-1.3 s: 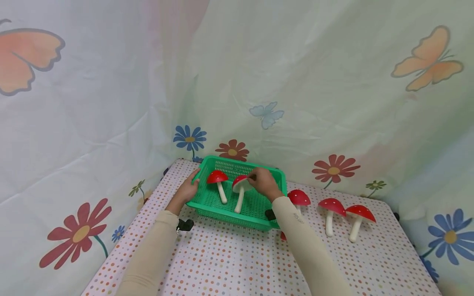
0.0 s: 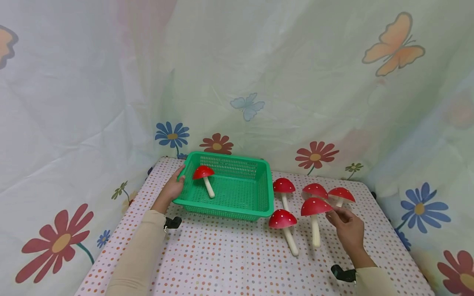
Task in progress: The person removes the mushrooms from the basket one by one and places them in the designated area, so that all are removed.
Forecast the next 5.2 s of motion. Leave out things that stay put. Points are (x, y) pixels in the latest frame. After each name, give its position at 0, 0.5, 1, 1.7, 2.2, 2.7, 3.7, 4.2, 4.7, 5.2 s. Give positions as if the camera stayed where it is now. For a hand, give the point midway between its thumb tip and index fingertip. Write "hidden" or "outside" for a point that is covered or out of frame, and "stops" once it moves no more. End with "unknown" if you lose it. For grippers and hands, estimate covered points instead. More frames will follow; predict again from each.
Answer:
red-capped toy mushroom with white stem: (315, 215) (314, 228) (309, 228) (313, 232) stops
right hand: (339, 209) (339, 220) (336, 224) (351, 210) (305, 165) (269, 145) (232, 162) (223, 172) (222, 172) (223, 168)

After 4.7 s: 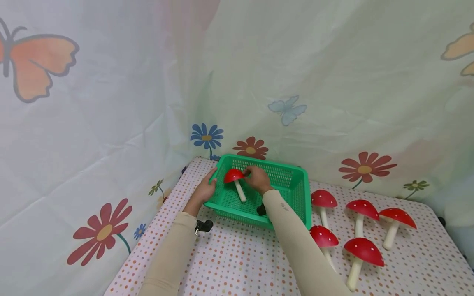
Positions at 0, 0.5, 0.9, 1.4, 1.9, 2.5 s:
red-capped toy mushroom with white stem: (236, 182) (239, 179) (254, 174) (300, 171) (393, 229) (410, 272)
right hand: (254, 177) (256, 173) (273, 167) (325, 169) (430, 236) (454, 282)

